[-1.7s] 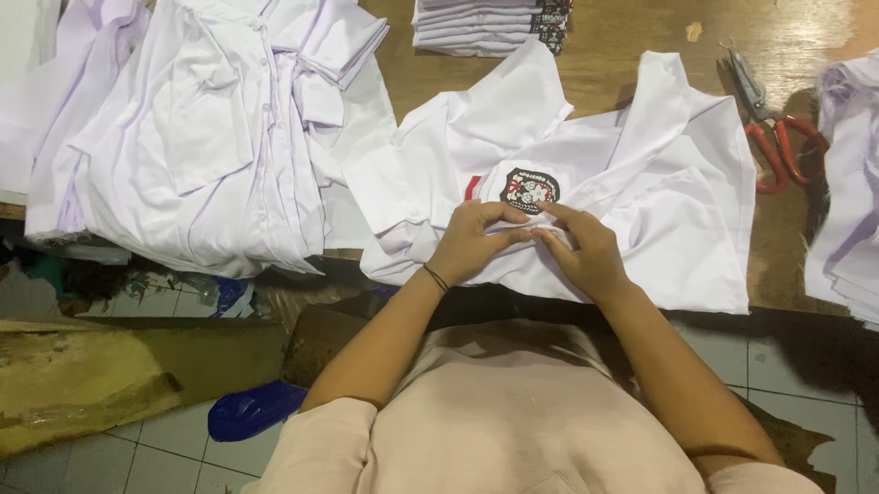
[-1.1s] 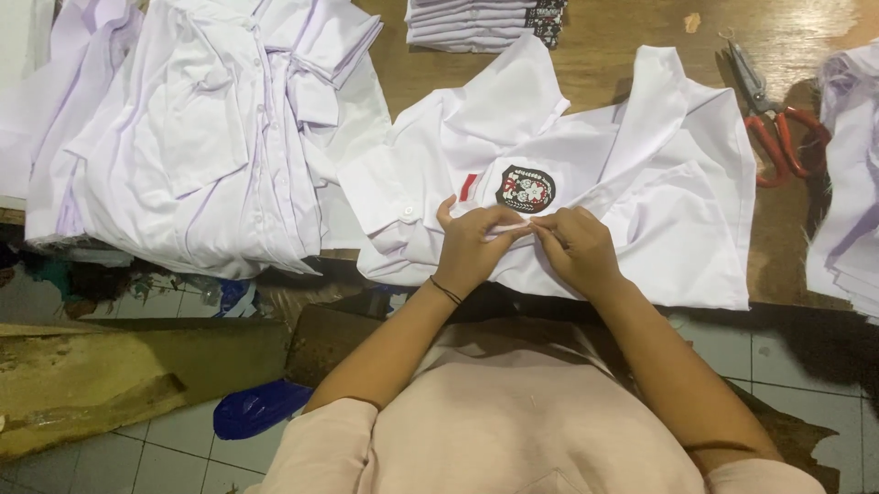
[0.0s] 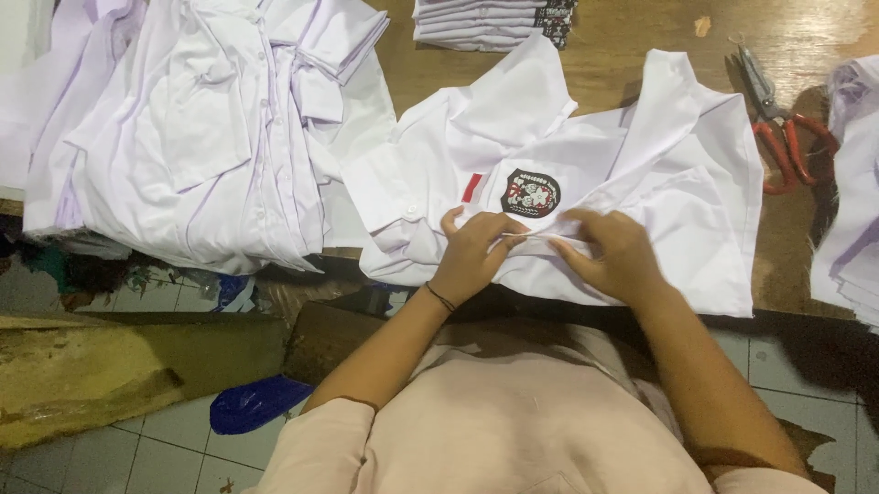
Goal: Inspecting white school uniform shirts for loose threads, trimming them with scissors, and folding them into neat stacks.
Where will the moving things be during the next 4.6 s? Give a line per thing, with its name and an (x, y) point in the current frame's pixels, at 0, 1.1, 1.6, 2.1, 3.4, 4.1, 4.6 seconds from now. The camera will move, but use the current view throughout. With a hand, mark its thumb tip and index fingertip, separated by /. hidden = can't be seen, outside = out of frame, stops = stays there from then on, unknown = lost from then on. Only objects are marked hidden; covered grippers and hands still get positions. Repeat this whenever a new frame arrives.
white uniform shirt with black badge: (563, 196) (582, 193) stops
left hand: (524, 236)/(520, 231) (603, 216)/(602, 218) (611, 225)/(612, 225) (618, 237)/(619, 228) (599, 236)/(605, 226) (595, 239)/(603, 232) (595, 222)/(604, 221)
right hand: (558, 240)/(565, 217) (607, 256)/(611, 251) (611, 250)/(616, 245) (607, 248)/(615, 243) (605, 231)/(611, 226) (636, 220)/(643, 192) (680, 260)/(685, 248)

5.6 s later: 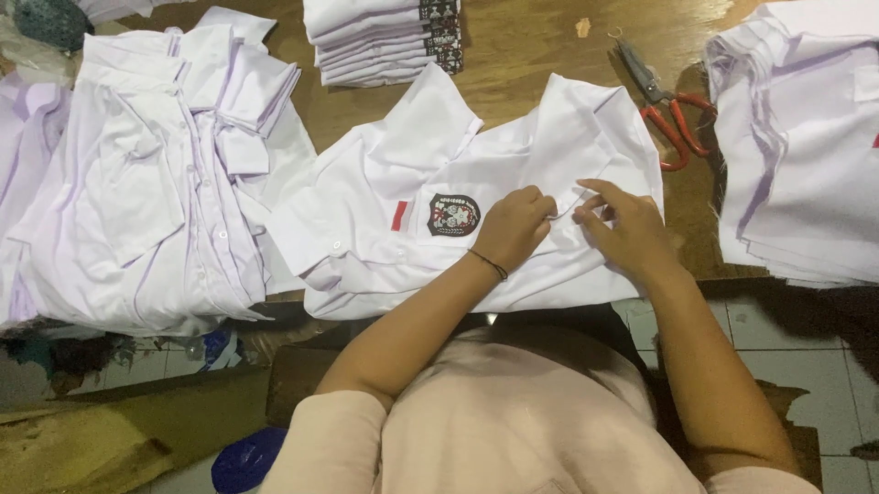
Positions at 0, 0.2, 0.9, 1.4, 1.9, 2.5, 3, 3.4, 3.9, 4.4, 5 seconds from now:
orange-handled scissors: (662, 100) (662, 100) (662, 100) (662, 100) (657, 96) (672, 95) (653, 234) (649, 231) (648, 230) (642, 226) (643, 225)
left hand: (544, 217)/(548, 214) (544, 225)/(544, 229) (560, 217)/(556, 213) (565, 211)/(565, 208) (558, 209)/(558, 214) (556, 207)/(557, 213) stops
right hand: (581, 210)/(578, 189) (569, 212)/(565, 197) (568, 210)/(572, 210) (613, 172)/(616, 170) (669, 130)/(687, 114) (669, 142)/(684, 115) (679, 266)/(689, 231) (672, 259)/(687, 226) (673, 259)/(685, 222) (660, 248)/(677, 227) (665, 247)/(674, 224)

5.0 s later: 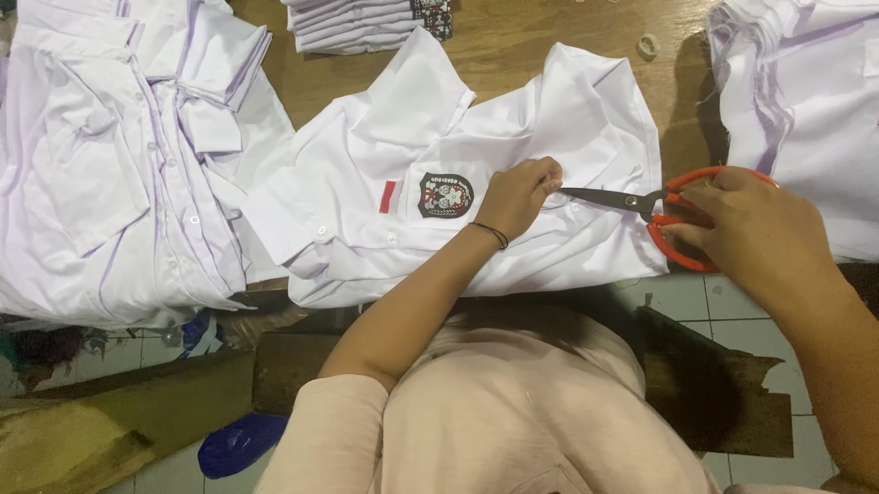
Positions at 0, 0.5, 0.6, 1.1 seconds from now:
orange-handled scissors: (648, 206) (689, 130) (689, 113) (678, 88)
left hand: (554, 181)/(552, 187) (535, 164)/(531, 177) (529, 161)/(526, 175) (467, 85)/(467, 38)
right hand: (669, 229)/(678, 204) (689, 157)/(716, 146) (683, 134)/(708, 140) (670, 111)/(688, 117)

